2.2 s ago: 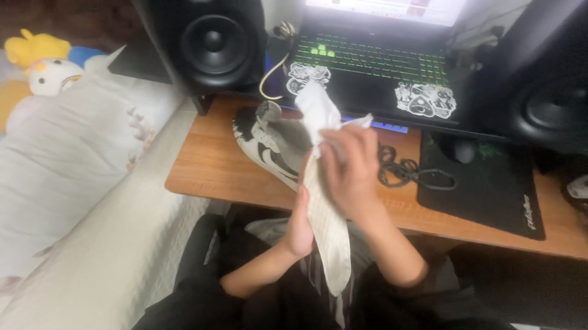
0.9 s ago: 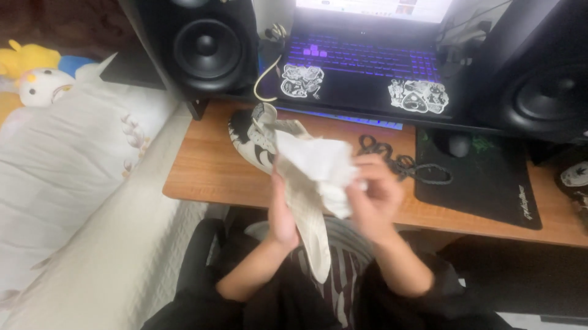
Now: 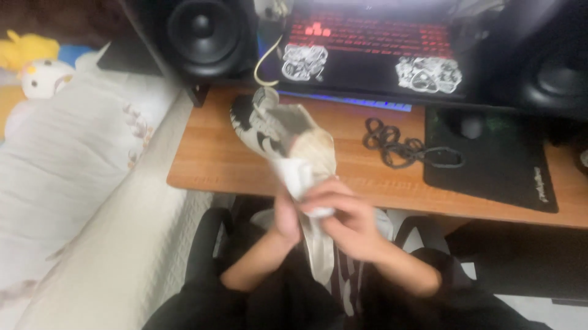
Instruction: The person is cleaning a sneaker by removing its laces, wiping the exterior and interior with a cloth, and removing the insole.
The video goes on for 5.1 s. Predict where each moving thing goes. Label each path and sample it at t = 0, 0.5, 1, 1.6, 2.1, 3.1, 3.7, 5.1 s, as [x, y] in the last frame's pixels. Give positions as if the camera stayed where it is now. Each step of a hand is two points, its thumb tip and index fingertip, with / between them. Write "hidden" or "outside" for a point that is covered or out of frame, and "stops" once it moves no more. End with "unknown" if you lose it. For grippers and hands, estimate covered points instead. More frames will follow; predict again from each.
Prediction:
cream and white insole: [314, 209] [299, 196] [295, 198] [300, 199] [319, 206] [302, 196] [306, 199] [271, 179]
white cleaning cloth: [299, 185] [298, 202] [316, 167] [317, 181] [333, 138] [304, 184] [299, 182] [288, 201]
left hand: [272, 160]/[322, 154] [254, 150]/[290, 129] [264, 178]/[301, 153] [285, 174]/[312, 156] [303, 184]/[313, 148] [274, 162]/[301, 146] [276, 164]/[307, 150] [243, 170]/[264, 150]
right hand: [320, 215]/[303, 207] [309, 236]/[288, 214] [307, 192]/[301, 179] [303, 210]/[300, 196] [342, 154]/[336, 143] [302, 203]/[312, 194] [299, 196]/[294, 182] [289, 220]/[281, 205]

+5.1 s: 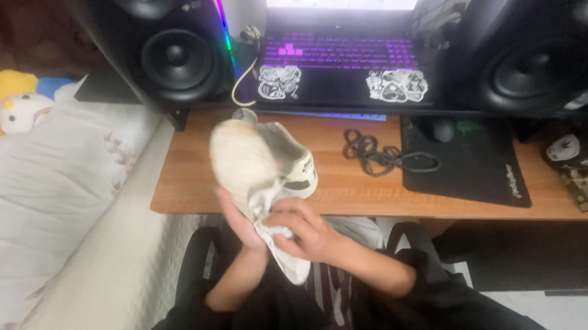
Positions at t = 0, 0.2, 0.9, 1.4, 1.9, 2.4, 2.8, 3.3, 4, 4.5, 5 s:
cream and white insole: [255, 194] [303, 193] [261, 164] [229, 155] [238, 164] [280, 163] [246, 162] [289, 200] [283, 202] [296, 189] [256, 198]
white cleaning cloth: [271, 215] [298, 166] [284, 219] [279, 237] [311, 210] [315, 213] [283, 243] [306, 210] [266, 229] [302, 222] [273, 218]
left hand: [227, 187]/[248, 166] [291, 192]/[307, 180] [232, 184]/[285, 162] [214, 180]/[262, 150] [266, 180]/[255, 152] [298, 193]/[317, 181] [256, 181]/[266, 137] [296, 218]/[293, 162] [310, 244]/[313, 176] [315, 227]/[294, 167] [251, 209]/[237, 187]
right hand: [273, 234]/[265, 219] [297, 186]/[300, 169] [283, 219]/[281, 205] [281, 236]/[281, 227] [312, 202]/[315, 187] [309, 202]/[317, 198] [284, 235]/[281, 221] [308, 201]/[307, 190] [285, 233]/[282, 225] [321, 196]/[320, 191] [267, 246]/[275, 219]

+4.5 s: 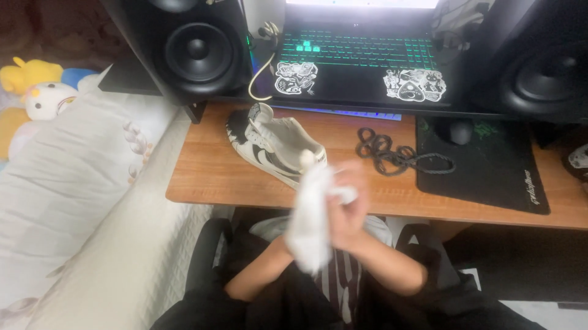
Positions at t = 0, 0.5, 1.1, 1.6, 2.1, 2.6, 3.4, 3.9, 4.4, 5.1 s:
cream and white insole: [308, 183] [267, 191] [261, 173] [276, 169] [248, 170] [317, 170] [324, 189] [315, 203] [323, 187] [254, 191]
white cleaning cloth: [312, 215] [283, 212] [280, 209] [273, 206] [265, 249] [318, 182] [338, 160] [331, 170] [330, 157] [314, 222]
left hand: [326, 222]/[307, 161] [262, 201]/[249, 179] [286, 198]/[281, 146] [252, 186]/[266, 148] [232, 184]/[252, 152] [306, 202]/[317, 178] [318, 215]/[334, 178] [312, 209]/[325, 173] [313, 209]/[325, 172] [238, 176]/[196, 156]
right hand: [333, 191]/[332, 186] [276, 239]/[285, 212] [289, 227]/[285, 219] [290, 217]/[286, 210] [284, 257]/[275, 251] [337, 178]/[331, 170] [359, 145]/[359, 137] [343, 165]/[349, 156] [343, 167]/[346, 155] [294, 246]/[309, 190]

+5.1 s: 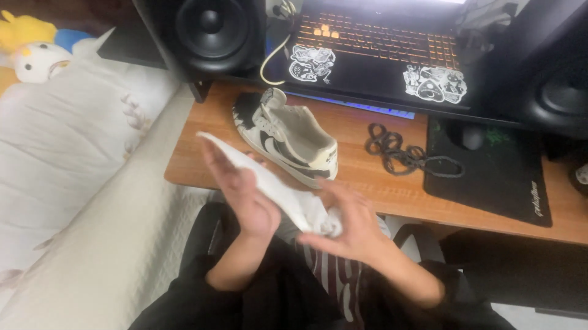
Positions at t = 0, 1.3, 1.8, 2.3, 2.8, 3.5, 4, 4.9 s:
cream and white insole: [264, 182] [368, 146] stops
white cleaning cloth: [322, 218] [396, 123] [322, 172] hidden hidden hidden hidden hidden
black and white sneaker: [286, 138] [293, 154] [292, 172] [292, 172] [293, 172] [293, 171] [298, 159] [300, 155]
left hand: [249, 165]/[203, 139] [278, 131]/[268, 109] [296, 161]/[288, 147] [297, 172]/[278, 145] [290, 202]/[283, 137] [297, 195]/[289, 166] [299, 176]/[291, 169] [299, 174]/[293, 168]
right hand: [299, 240]/[319, 185] [381, 144]/[424, 137] [326, 179]/[316, 165] [316, 163]/[320, 171] [318, 170]/[319, 178] [294, 182]/[293, 184] [328, 181]/[326, 180] [349, 174]/[350, 180]

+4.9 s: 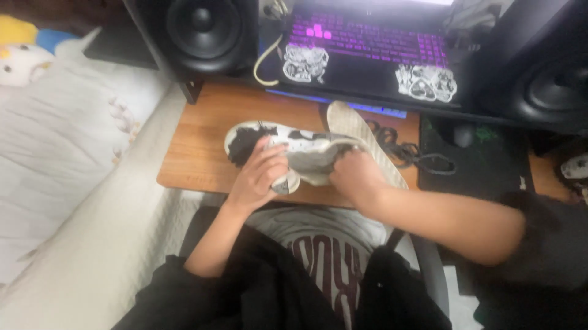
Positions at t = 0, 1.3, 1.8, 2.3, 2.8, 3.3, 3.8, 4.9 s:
left hand: [294, 175]/[289, 169] [294, 171]/[286, 158] [296, 175]/[287, 161] [295, 171]/[284, 157] [293, 175]/[284, 164] [298, 172]/[287, 163] [301, 171]/[285, 158] [287, 171]/[283, 166]
right hand: [344, 174]/[345, 180] [327, 159]/[331, 168] [293, 159]/[286, 166] [297, 153]/[292, 155] [345, 174]/[351, 177] [320, 163]/[314, 163] [275, 160]/[268, 151] [308, 172]/[312, 170]

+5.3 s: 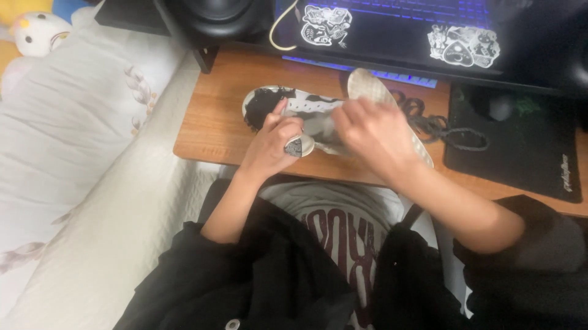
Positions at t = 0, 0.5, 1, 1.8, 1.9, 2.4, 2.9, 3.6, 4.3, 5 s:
left hand: [304, 138]/[302, 131] [305, 141]/[301, 136] [313, 141]/[304, 129] [317, 141]/[302, 124] stops
right hand: [347, 118]/[347, 124] [318, 140]/[301, 128] [316, 128]/[309, 124] [343, 124]/[348, 136] [360, 131]/[368, 139] [327, 131]/[307, 128] [316, 119]/[311, 125] [315, 128]/[308, 131] [360, 146]/[366, 154] [307, 124]/[307, 132]

